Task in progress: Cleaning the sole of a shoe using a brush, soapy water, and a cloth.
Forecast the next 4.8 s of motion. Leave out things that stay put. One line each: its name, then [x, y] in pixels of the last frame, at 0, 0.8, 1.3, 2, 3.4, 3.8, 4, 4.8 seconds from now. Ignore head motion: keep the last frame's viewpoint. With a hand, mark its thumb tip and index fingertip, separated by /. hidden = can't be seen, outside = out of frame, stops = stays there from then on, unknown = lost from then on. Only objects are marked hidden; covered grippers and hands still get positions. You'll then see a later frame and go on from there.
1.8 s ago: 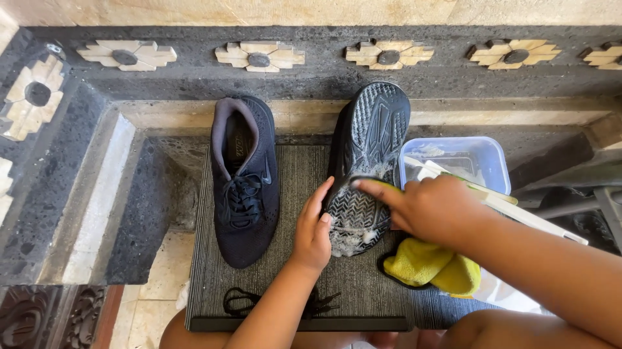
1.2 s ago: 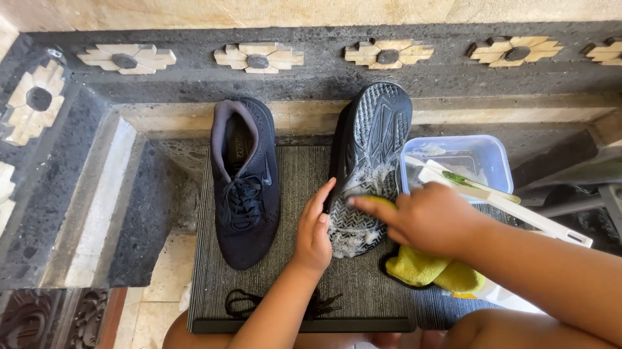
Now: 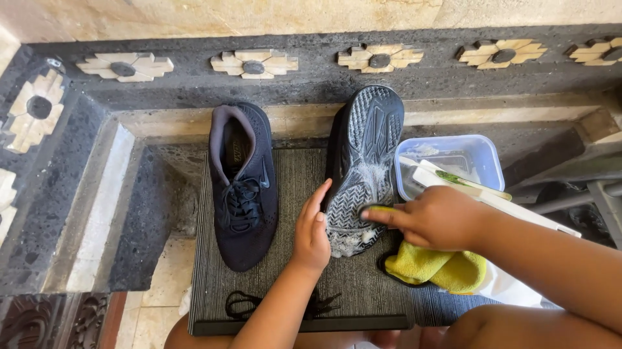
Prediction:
yellow microfiber cloth: [433, 266] [434, 264] [434, 262] [433, 258] [435, 259] [437, 235] [440, 253] [452, 266]
right hand: [406, 227]/[362, 210] [409, 230]/[383, 223] [398, 220]/[382, 205] [409, 200]/[377, 185] [400, 192]/[355, 174] [443, 157]/[429, 118] [443, 192]/[426, 167] [450, 218]/[424, 215]

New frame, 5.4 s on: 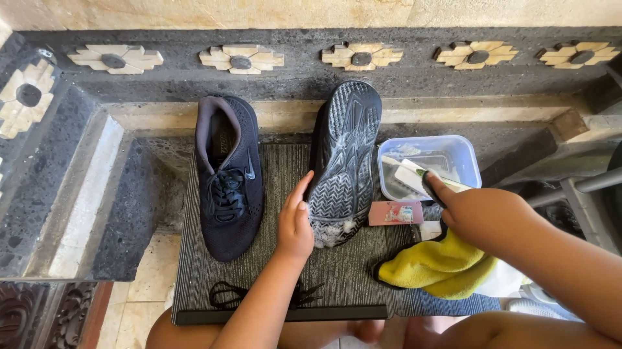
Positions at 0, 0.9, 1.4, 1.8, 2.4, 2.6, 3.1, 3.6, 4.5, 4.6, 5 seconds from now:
yellow microfiber cloth: [437, 266] [441, 269] [439, 261] [448, 266] [447, 263] [445, 264] [425, 263] [420, 273] [420, 283] [420, 286] [427, 264]
right hand: [449, 211]/[427, 173] [446, 228]/[413, 214] [438, 216]/[410, 201] [445, 210]/[425, 215] [441, 197]/[415, 190] [444, 197]/[418, 194] [406, 205]/[370, 185] [385, 231]/[348, 204] [375, 254]/[336, 241] [375, 259]/[337, 251] [418, 202]/[383, 183]

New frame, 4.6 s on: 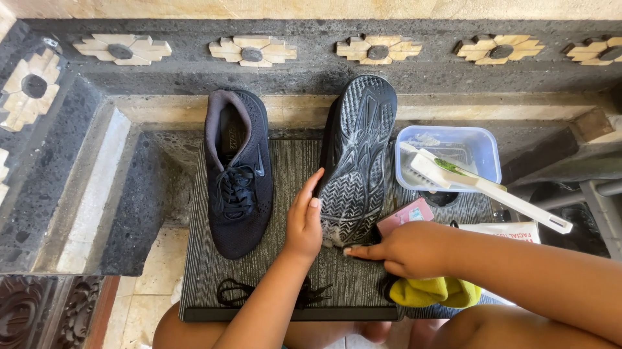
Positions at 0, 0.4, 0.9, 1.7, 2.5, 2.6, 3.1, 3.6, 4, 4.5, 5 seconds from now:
yellow microfiber cloth: [432, 290] [441, 268] [445, 271] [451, 277] [455, 278] [456, 278] [452, 276] [443, 270] [428, 260] [415, 222] [414, 215]
right hand: [386, 261]/[347, 251] [433, 204]/[397, 183] [436, 209]/[420, 171] [462, 222]/[445, 180] [466, 223]/[450, 194] [465, 223]/[449, 193] [455, 218]/[436, 184] [431, 212]/[411, 184] [397, 202]/[378, 164] [404, 129]/[387, 100] [407, 134]/[371, 107]

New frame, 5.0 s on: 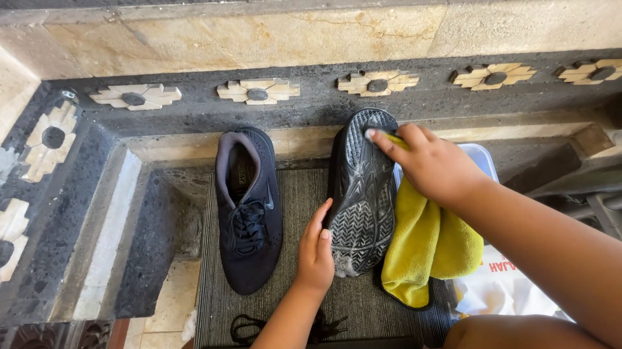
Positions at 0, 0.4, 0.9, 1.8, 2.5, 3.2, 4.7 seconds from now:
yellow microfiber cloth: [426, 239] [426, 249] [429, 224] [432, 223] [432, 243] [428, 250] [424, 240]
right hand: [412, 159]/[375, 135] [405, 187]/[369, 179] [413, 145]/[375, 126] [406, 147]/[387, 112] [399, 193]/[360, 183] [395, 206]/[354, 196] [399, 159]/[389, 116]

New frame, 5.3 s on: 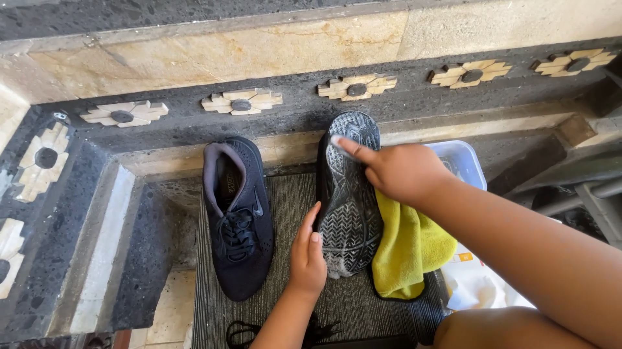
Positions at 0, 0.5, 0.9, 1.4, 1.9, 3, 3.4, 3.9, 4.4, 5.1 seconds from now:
yellow microfiber cloth: [409, 243] [415, 245] [413, 254] [413, 255] [409, 263] [415, 260] [411, 271] [408, 276] [406, 278] [404, 281]
right hand: [369, 169]/[341, 139] [399, 179]/[374, 144] [396, 203]/[363, 176] [398, 204]/[365, 178] [406, 227]/[367, 205] [409, 205]/[375, 176] [413, 246]/[375, 237] [414, 256]/[375, 246] [406, 258]/[367, 249] [413, 259]/[370, 263]

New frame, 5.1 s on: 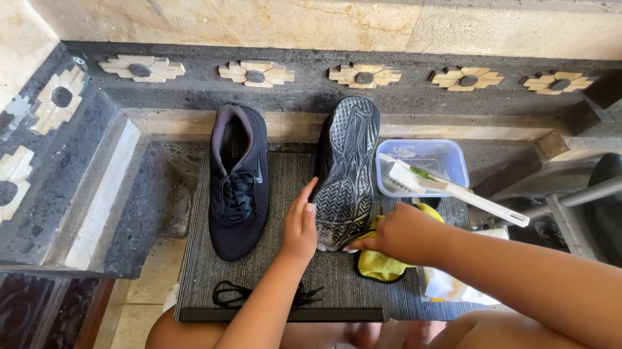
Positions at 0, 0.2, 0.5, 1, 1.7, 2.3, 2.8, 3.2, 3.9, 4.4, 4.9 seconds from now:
yellow microfiber cloth: [385, 261] [389, 255] [385, 260] [387, 269] [389, 273] [414, 253] [409, 259] [414, 261] [417, 258] [414, 261] [421, 263]
right hand: [396, 241]/[355, 242] [400, 232]/[360, 223] [370, 234]/[337, 218] [363, 254]/[328, 239] [362, 254]/[337, 254] [431, 203]/[408, 175] [420, 221]/[405, 194] [431, 226]/[418, 211] [434, 218]/[418, 187] [432, 227]/[418, 201] [440, 227]/[430, 211]

